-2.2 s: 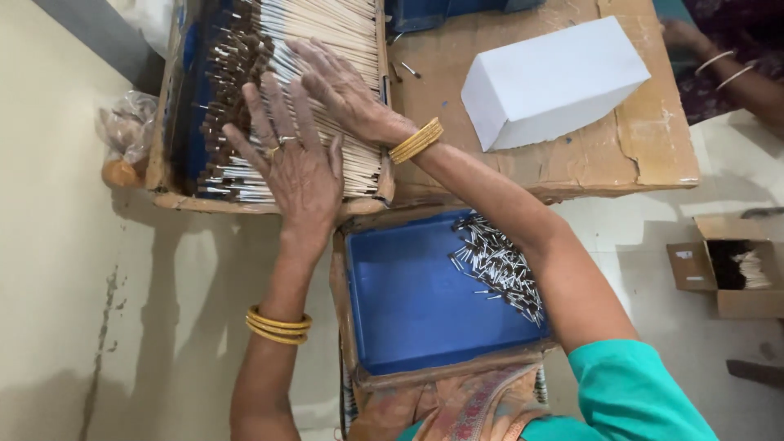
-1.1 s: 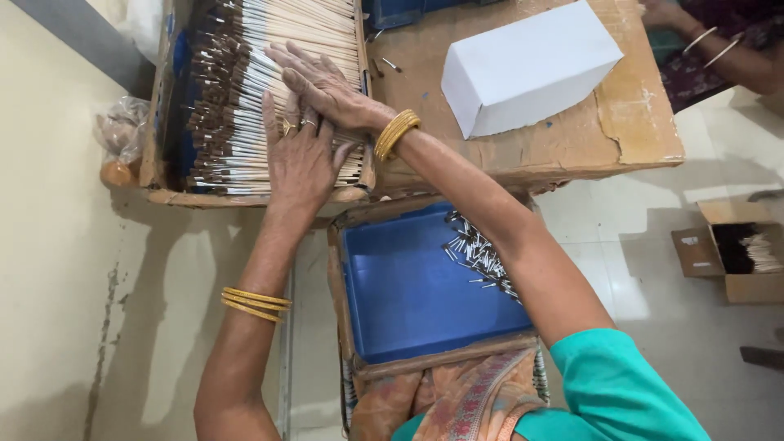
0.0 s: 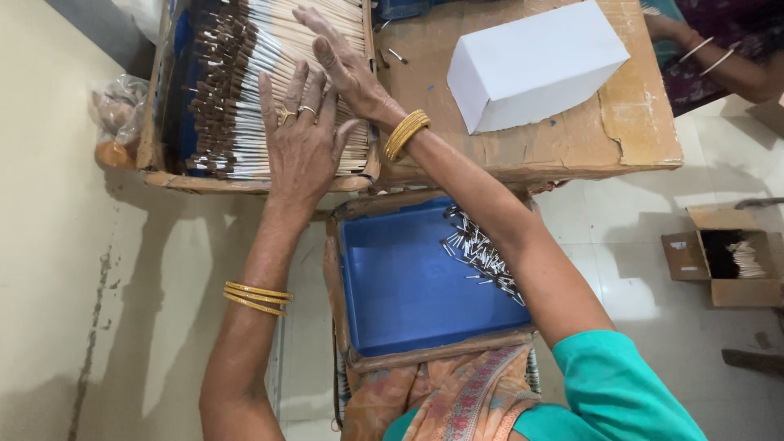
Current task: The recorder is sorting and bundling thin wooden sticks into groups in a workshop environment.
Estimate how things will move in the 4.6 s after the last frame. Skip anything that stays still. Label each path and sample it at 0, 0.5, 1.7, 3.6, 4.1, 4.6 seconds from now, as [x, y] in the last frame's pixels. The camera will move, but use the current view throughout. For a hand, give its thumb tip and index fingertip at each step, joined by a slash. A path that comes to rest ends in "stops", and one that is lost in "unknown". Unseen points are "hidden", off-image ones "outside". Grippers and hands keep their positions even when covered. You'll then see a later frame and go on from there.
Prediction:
left hand: [357, 122]/[330, 85] [318, 106]/[311, 86] [325, 108]/[320, 94] unknown
right hand: [325, 49]/[300, 13] [348, 169]/[351, 159] [358, 76]/[358, 74] outside outside outside

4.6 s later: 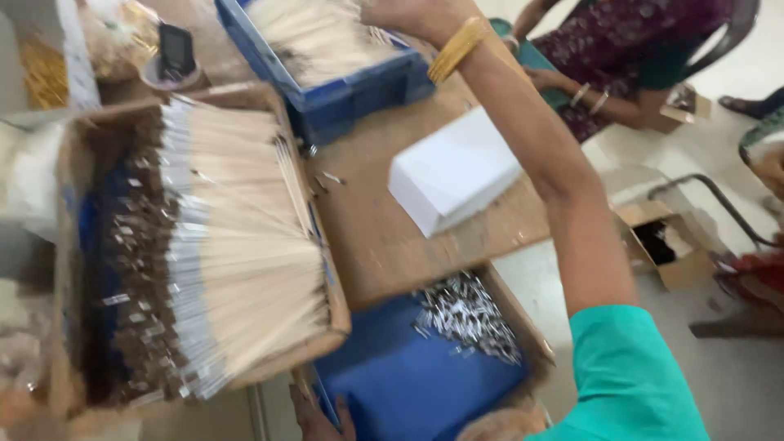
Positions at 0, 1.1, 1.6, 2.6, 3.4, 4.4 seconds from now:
large bundle of wooden sticks: [382, 22] [420, 328] outside [408, 383] stops
small bundle of wooden sticks: hidden hidden hidden hidden [437, 372] [452, 367]
right hand: [377, 19]/[387, 14] [412, 345]/[416, 311] [471, 404]/[441, 408] [444, 344]/[434, 337] [441, 369]/[438, 366] [445, 362]/[441, 358]

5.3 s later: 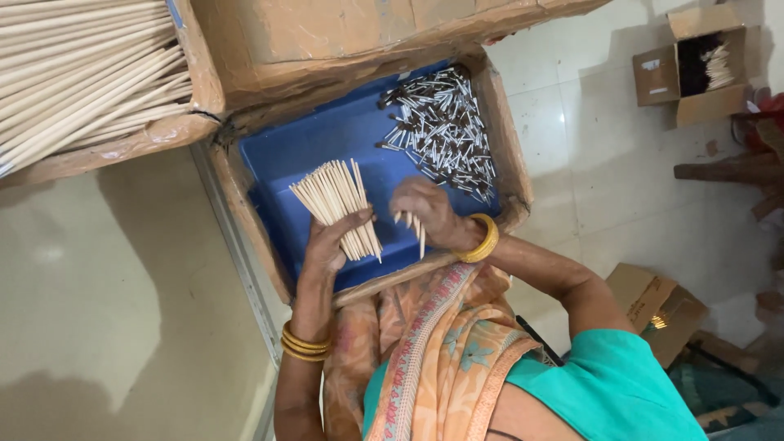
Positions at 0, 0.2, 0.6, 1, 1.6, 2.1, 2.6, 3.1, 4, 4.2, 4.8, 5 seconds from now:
large bundle of wooden sticks: [341, 209] [341, 208] [343, 203] [356, 202] [361, 205] [353, 205] [362, 215] [345, 210] [343, 216] [349, 221] [322, 217] [314, 214]
small bundle of wooden sticks: [413, 220] [408, 226] [416, 212] [416, 179] [418, 182] [424, 230] [407, 183] [428, 211] [460, 314] [432, 328] [350, 368] [354, 187]
left hand: [364, 214]/[358, 193] [363, 214]/[356, 196] [368, 208]/[360, 186] [384, 209]/[375, 186] [387, 213]/[376, 187] [376, 208]/[368, 188] [390, 220]/[378, 189] [366, 213]/[358, 194] [362, 215]/[356, 204] [366, 218]/[359, 204] [342, 217]/[336, 198] [331, 213]/[330, 199]
right hand: [389, 219]/[386, 214] [389, 222]/[370, 224] [390, 209]/[393, 201] [400, 178]/[397, 179] [399, 181]/[393, 182] [408, 230]/[385, 223] [387, 196]/[385, 190] [414, 206]/[409, 211] [450, 234]/[428, 228] [394, 281]/[374, 276] [289, 337]/[269, 331] [338, 209]/[332, 209]

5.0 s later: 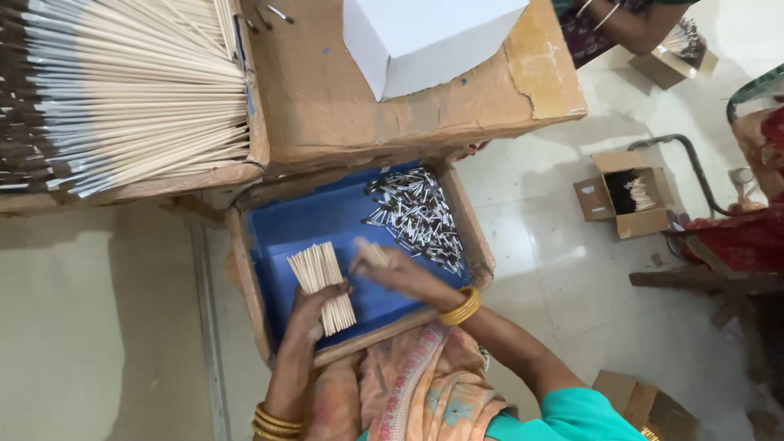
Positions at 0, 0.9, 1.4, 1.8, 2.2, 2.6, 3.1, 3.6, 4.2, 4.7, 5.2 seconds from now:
large bundle of wooden sticks: [323, 287] [329, 277] [333, 276] [352, 282] [349, 284] [349, 297] [345, 290] [342, 284] [346, 284] [350, 287] [344, 288]
small bundle of wooden sticks: [374, 256] [383, 289] [380, 250] [394, 259] [420, 265] [341, 240] [405, 196] [394, 293] [387, 261] [397, 266] [399, 297]
left hand: [340, 286]/[339, 274] [347, 279]/[341, 265] [355, 283]/[347, 263] [372, 287]/[366, 266] [369, 287]/[362, 270] [366, 291]/[361, 275] [364, 291]/[359, 276] [359, 288]/[354, 272] [367, 288]/[362, 272] [369, 290]/[364, 271] [362, 289]/[356, 275]
right hand: [360, 274]/[352, 275] [372, 294]/[348, 290] [368, 260]/[370, 259] [375, 263]/[375, 265] [406, 252]/[403, 257] [326, 245]/[314, 221] [387, 209]/[375, 196] [391, 285]/[376, 271] [374, 271]/[379, 263] [380, 270]/[377, 260] [388, 311]/[369, 294]

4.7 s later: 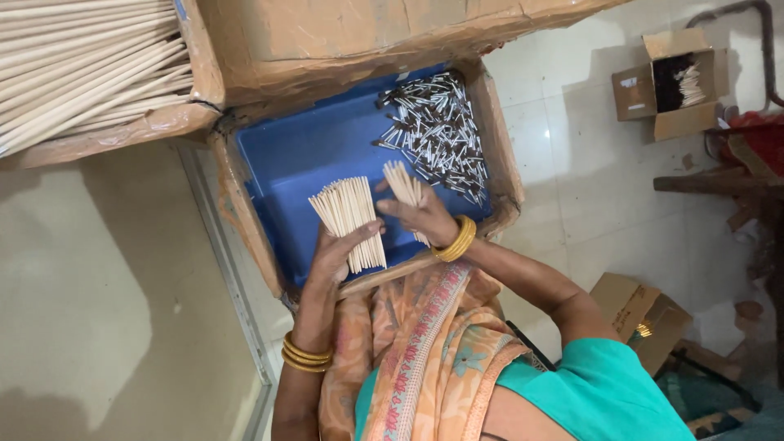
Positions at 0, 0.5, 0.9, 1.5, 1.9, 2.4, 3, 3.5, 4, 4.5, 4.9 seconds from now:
large bundle of wooden sticks: [353, 223] [346, 224] [346, 224] [352, 224] [354, 225] [348, 225] [351, 227] [328, 232] [356, 227] [350, 227] [350, 228]
small bundle of wooden sticks: [407, 198] [409, 234] [409, 232] [407, 197] [416, 197] [406, 238] [410, 192] [414, 210] [396, 191] [410, 234] [416, 234]
left hand: [375, 227]/[368, 204] [367, 224]/[360, 208] [367, 225]/[359, 209] [375, 226]/[366, 206] [375, 223]/[365, 202] [370, 225]/[364, 210] [372, 225]/[367, 207] [349, 227]/[338, 210] [382, 225]/[369, 209] [373, 224]/[367, 212] [375, 226]/[370, 212]
right hand: [387, 204]/[383, 192] [396, 250]/[375, 232] [398, 237]/[371, 233] [391, 205]/[392, 186] [402, 185]/[400, 188] [397, 252]/[371, 238] [400, 196]/[396, 191] [417, 212]/[402, 198] [378, 202]/[378, 198] [394, 251]/[376, 234] [392, 242]/[387, 232]

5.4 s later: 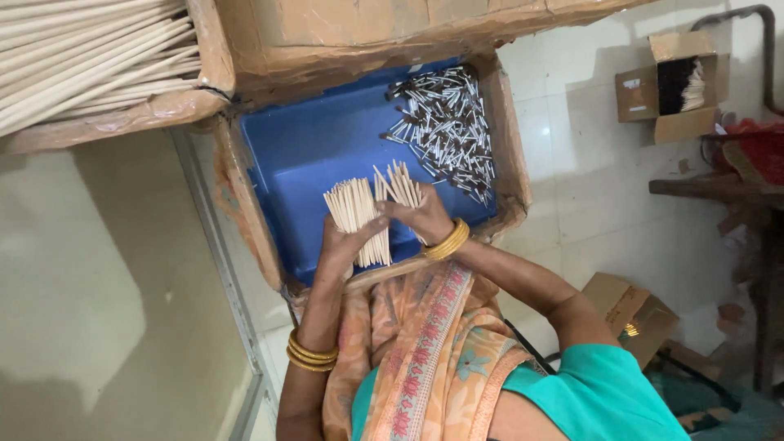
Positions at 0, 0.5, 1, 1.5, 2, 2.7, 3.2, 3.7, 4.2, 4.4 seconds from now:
small bundle of wooden sticks: [407, 196] [412, 214] [410, 232] [412, 235] [409, 236] [408, 215] [417, 233] [406, 234] [409, 196] [403, 199]
right hand: [383, 207]/[384, 203] [406, 219]/[397, 210] [399, 218]/[399, 212] [395, 237]/[378, 233] [393, 243]/[376, 233] [400, 222]/[392, 213] [396, 238]/[383, 230] [402, 246]/[375, 238] [391, 205]/[393, 193] [384, 208]/[383, 204]

